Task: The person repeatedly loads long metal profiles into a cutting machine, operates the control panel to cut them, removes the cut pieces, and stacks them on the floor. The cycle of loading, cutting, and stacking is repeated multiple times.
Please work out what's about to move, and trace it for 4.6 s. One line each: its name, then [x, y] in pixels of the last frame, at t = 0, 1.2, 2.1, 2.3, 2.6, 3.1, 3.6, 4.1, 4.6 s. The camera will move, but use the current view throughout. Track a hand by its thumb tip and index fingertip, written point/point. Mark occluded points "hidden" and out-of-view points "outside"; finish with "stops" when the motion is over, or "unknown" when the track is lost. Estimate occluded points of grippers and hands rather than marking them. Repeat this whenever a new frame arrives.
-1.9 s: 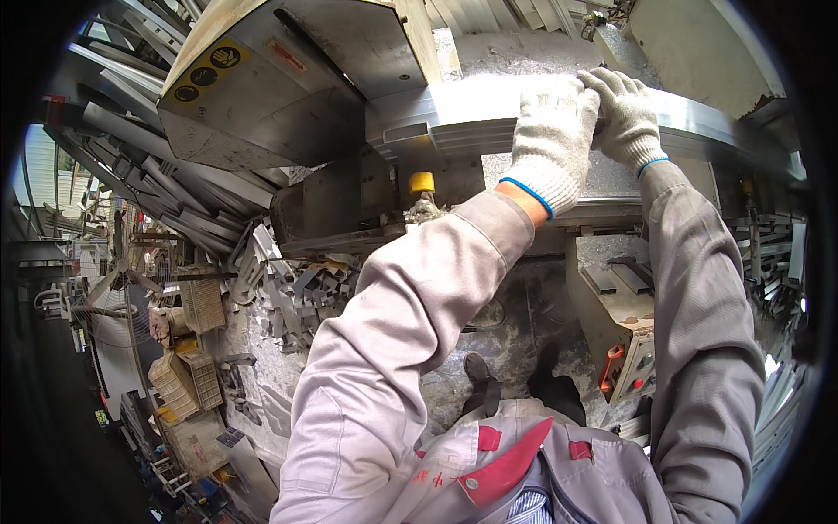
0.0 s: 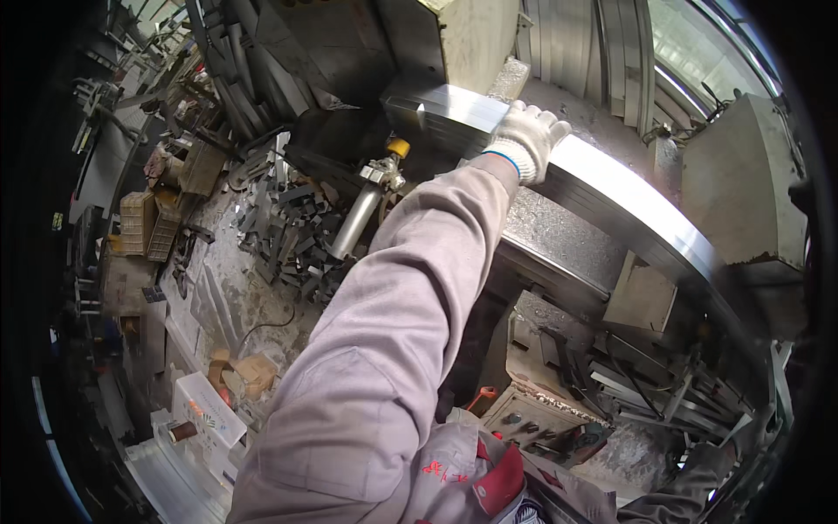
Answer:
bundle of aluminium profiles: [576, 177] [636, 216] [602, 176] [611, 179] [625, 189] [629, 194] [628, 190] [648, 202] [648, 209]
bundle of long aluminium stock: hidden [775, 374] hidden hidden hidden [747, 360] stops
left hand: [540, 162]/[560, 130] [520, 161]/[552, 116] [527, 145]/[548, 105] [530, 148]/[550, 110] [530, 154]/[557, 109] [530, 159]/[560, 108] [529, 149]/[555, 98] [562, 169]/[584, 122] [571, 181]/[595, 130]
right hand: [769, 405]/[777, 406] [726, 297]/[742, 311] [620, 448]/[635, 443] [519, 455]/[535, 453] [500, 439]/[509, 438] [504, 433]/[508, 437] [519, 454]/[542, 455] [526, 453]/[557, 449] [527, 458]/[558, 451]

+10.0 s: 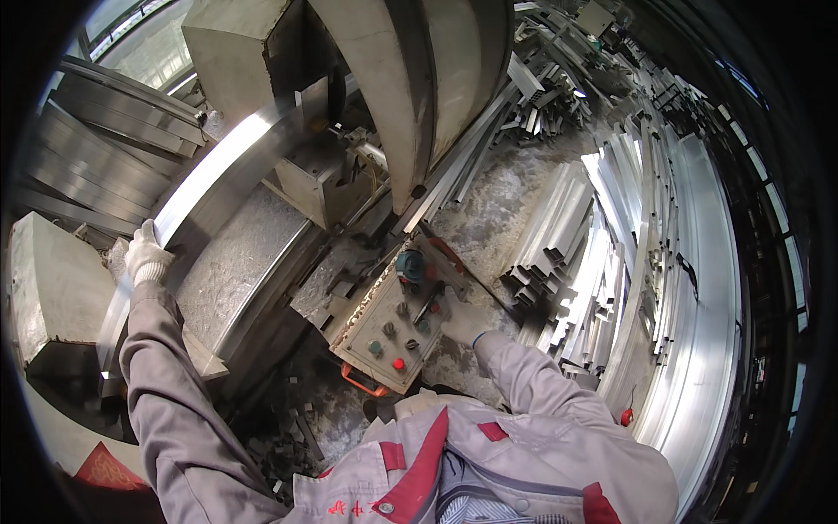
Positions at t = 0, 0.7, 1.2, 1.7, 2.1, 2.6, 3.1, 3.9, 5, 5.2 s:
bundle of aluminium profiles: [207, 183] [207, 189] [206, 190] [204, 190] [206, 190] [206, 191] [206, 192] [211, 194] [161, 252] [163, 262]
left hand: [180, 254]/[149, 222] [180, 255]/[151, 223] [182, 253]/[151, 223] [182, 253]/[152, 225] [183, 253]/[151, 223] [182, 251]/[153, 224] [181, 249]/[156, 226] [182, 261]/[152, 231] [192, 248]/[165, 227] [193, 243]/[165, 218]
right hand: [447, 322]/[451, 288] [410, 355]/[422, 355] [407, 346]/[416, 356] [408, 345]/[417, 356] [409, 345]/[417, 356] [411, 349]/[422, 358] [436, 291]/[441, 279] [338, 85]/[328, 78] [220, 201]/[177, 182] [218, 214]/[176, 190]

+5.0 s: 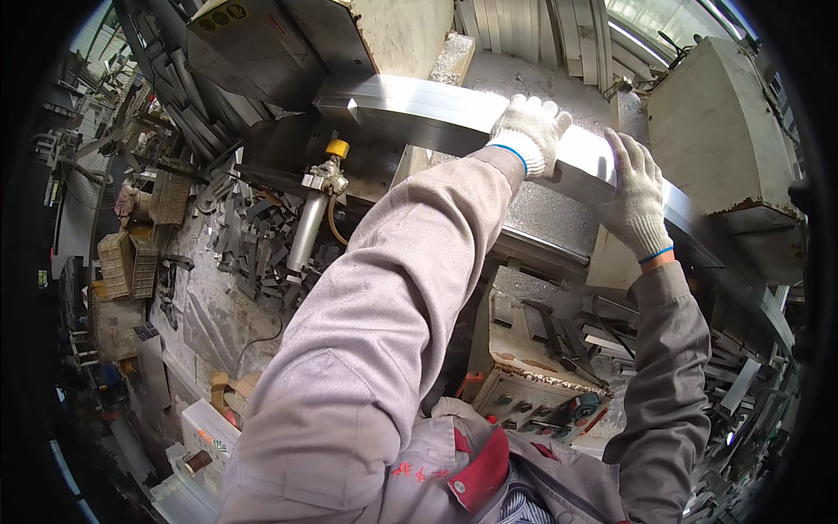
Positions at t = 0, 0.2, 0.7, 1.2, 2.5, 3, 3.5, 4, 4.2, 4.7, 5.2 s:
bundle of aluminium profiles: [530, 131] [517, 133] [526, 144] [512, 137] [560, 157] [318, 173] [162, 316] [86, 321] [94, 326] [121, 332] [106, 316]
short aluminium spacer block: [337, 103] [337, 103] [353, 107] [182, 48] outside outside outside outside outside hidden hidden
left hand: [552, 173]/[557, 126] [559, 175]/[569, 125] [365, 122]/[350, 88] [178, 60]/[157, 56] [486, 154]/[518, 99] [306, 197]/[307, 120] [158, 386]/[110, 359] [123, 349]/[111, 343] [118, 347]/[121, 342] [130, 328]/[134, 325] [115, 309]/[121, 304]
right hand: [610, 194]/[617, 136] [592, 191]/[601, 130] [600, 196]/[607, 132] [597, 198]/[608, 135] [537, 178]/[526, 149] [447, 201]/[418, 153] [215, 292]/[207, 260] [113, 353]/[110, 315] [104, 349]/[104, 315] [113, 335]/[118, 320] [100, 322]/[104, 306]

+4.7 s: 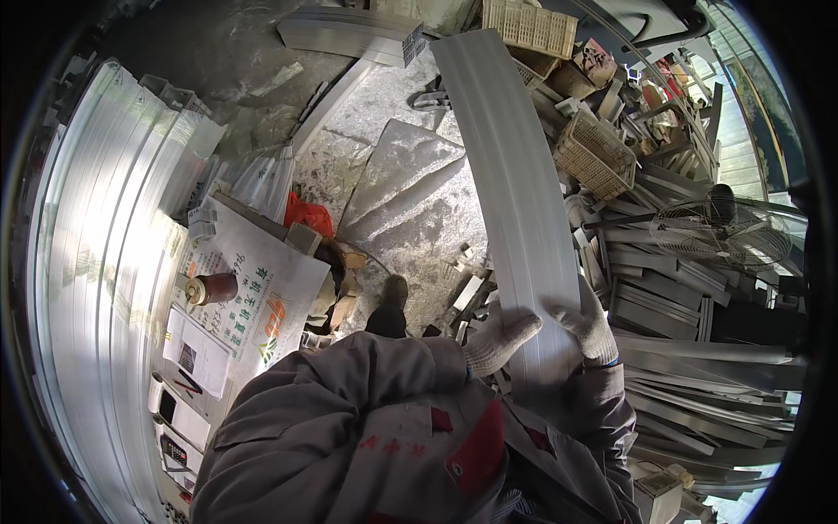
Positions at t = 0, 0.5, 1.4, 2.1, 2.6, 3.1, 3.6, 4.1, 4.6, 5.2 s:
bundle of aluminium profiles: [526, 229] [536, 82] outside outside outside [335, 5] [335, 13] [336, 13] [333, 25] [333, 25]
left hand: [536, 325]/[533, 317] [562, 197]/[557, 196] outside/[453, 11] outside/[354, 2] [339, 6]/[337, 17] [340, 12]/[337, 22] [352, 22]/[344, 41] [367, 24]/[366, 42] [369, 47]/[373, 69] [484, 124]/[497, 133]
right hand: [554, 310]/[560, 270] [576, 176]/[576, 146] outside outside [346, 4]/[343, 11] [349, 11]/[345, 17] [357, 23]/[356, 27] [360, 19]/[361, 25] [376, 19]/[383, 18] outside

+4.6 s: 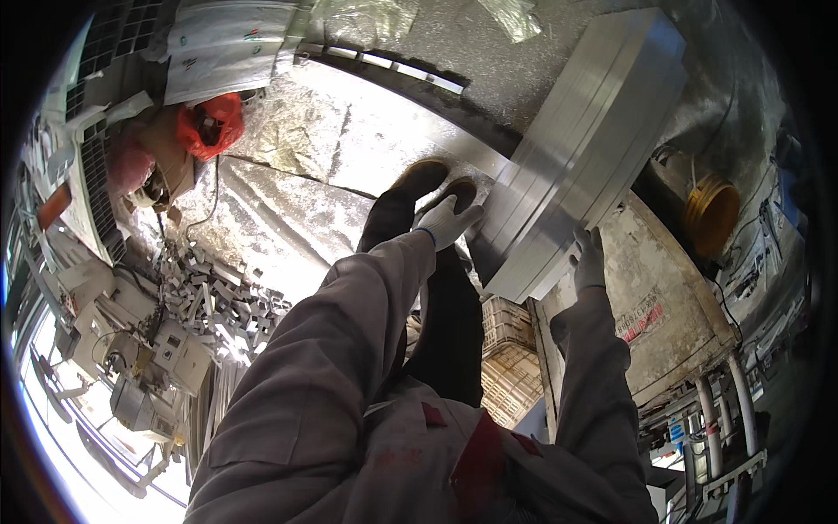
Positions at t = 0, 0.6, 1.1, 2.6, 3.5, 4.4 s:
left hand: [480, 213]/[448, 200] [310, 353]/[312, 355] [236, 328]/[237, 316] [161, 317]/[167, 312] [97, 319]/[101, 312] [77, 334]/[78, 324]
right hand: [577, 227]/[593, 227] [636, 266]/[650, 250] [381, 307]/[388, 290] [69, 394]/[69, 395] [61, 304]/[63, 305] [67, 308]/[65, 308]

